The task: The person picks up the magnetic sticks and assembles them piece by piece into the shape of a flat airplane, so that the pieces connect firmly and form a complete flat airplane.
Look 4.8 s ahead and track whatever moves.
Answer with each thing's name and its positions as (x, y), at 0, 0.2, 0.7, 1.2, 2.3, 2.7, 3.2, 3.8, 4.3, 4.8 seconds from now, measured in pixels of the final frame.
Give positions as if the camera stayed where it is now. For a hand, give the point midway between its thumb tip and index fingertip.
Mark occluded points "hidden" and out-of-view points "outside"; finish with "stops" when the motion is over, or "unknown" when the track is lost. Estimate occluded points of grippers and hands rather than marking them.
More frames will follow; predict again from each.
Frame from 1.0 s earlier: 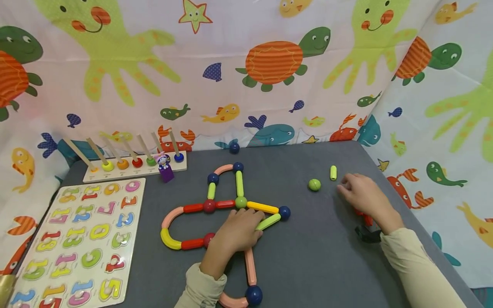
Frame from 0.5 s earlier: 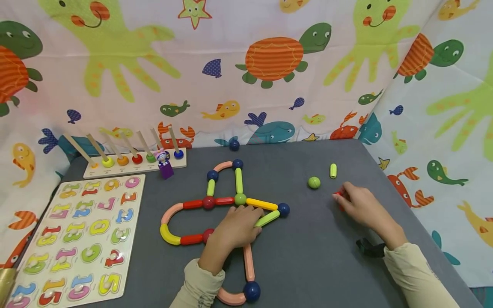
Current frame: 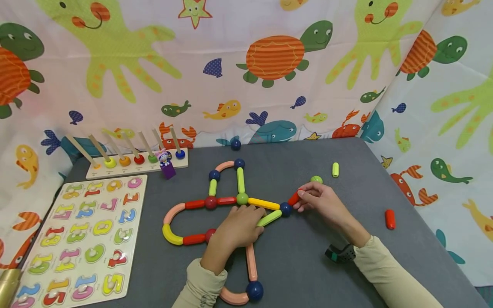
short red magnetic stick: (390, 219) (390, 219) hidden hidden (302, 210) stops
green magnetic ball: (317, 181) (317, 181) (317, 181) (317, 181) (315, 181) (301, 185) stops
dark blue magnetic ball: (236, 145) (236, 145) (236, 145) (236, 145) (236, 145) (236, 145) (236, 145) (263, 149) (286, 152) (322, 183)

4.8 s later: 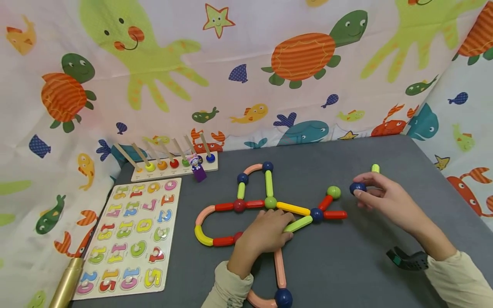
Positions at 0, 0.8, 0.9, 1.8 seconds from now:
dark blue magnetic ball: (357, 188) (353, 221) stops
short lime green magnetic stick: (375, 170) (375, 170) (375, 171) (345, 205)
right hand: (352, 186) (370, 179) (374, 174) (347, 205)

